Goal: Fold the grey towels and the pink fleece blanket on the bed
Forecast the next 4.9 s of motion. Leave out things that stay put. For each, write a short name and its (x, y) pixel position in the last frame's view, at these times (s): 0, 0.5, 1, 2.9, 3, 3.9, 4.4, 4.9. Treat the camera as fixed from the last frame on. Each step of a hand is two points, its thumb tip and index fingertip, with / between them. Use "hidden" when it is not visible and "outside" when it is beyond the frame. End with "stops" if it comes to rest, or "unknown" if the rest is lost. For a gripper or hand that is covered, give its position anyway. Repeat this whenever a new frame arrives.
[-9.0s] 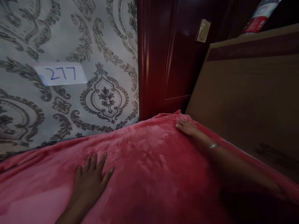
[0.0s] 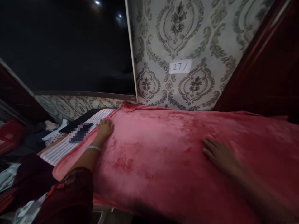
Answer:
pink fleece blanket: (180, 162) (180, 162) (177, 154) (169, 148) (168, 147) (166, 144) (167, 144) (171, 148)
left hand: (112, 124)/(111, 121) (123, 125)/(122, 121) (119, 122)/(121, 122) (108, 116)/(110, 114) (107, 115)/(108, 113) (101, 112)/(102, 114) (98, 112)/(100, 114) (108, 116)/(107, 122)
right hand: (204, 147)/(201, 140) (183, 146)/(181, 137) (177, 138)/(175, 137) (178, 133)/(178, 136) (179, 133)/(180, 135) (182, 133)/(181, 135) (186, 132)/(186, 136) (180, 137)/(182, 142)

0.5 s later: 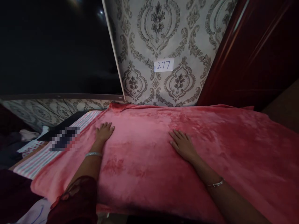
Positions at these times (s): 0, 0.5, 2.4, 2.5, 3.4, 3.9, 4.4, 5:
pink fleece blanket: (168, 156) (165, 150) (156, 145) (155, 144) (153, 141) (154, 141) (158, 144) (157, 145)
left hand: (111, 127)/(111, 124) (106, 125)/(109, 124) (94, 119)/(96, 117) (93, 118)/(94, 116) (86, 116)/(87, 118) (82, 116)/(84, 118) (94, 120)/(93, 126) (87, 121)/(86, 124)
right hand: (170, 142)/(169, 134) (165, 134)/(164, 134) (165, 130)/(166, 133) (166, 129)/(167, 131) (168, 130)/(168, 132) (171, 128)/(173, 132) (167, 133)/(170, 138) (166, 132)/(170, 139)

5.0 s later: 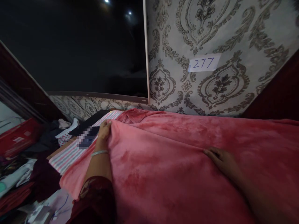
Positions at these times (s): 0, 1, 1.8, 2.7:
pink fleece blanket: (194, 168) (200, 174) (211, 168) (219, 177)
left hand: (111, 121)/(110, 124) (139, 120)/(138, 117) (192, 140)/(190, 139) (190, 140)/(186, 138)
right hand: (204, 150)/(207, 158) (199, 147)/(207, 154) outside outside

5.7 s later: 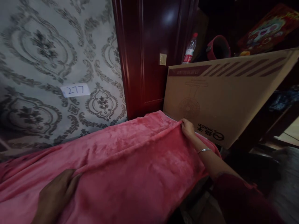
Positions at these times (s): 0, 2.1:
pink fleece blanket: (110, 171) (107, 186)
right hand: (182, 123)/(178, 122) (169, 113)/(167, 113)

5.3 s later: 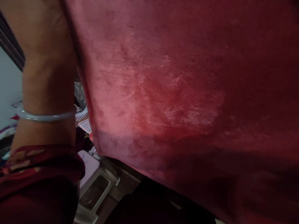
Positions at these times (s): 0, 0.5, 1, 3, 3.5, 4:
pink fleece blanket: hidden (191, 145) (189, 146) (186, 142) (185, 141) (188, 140)

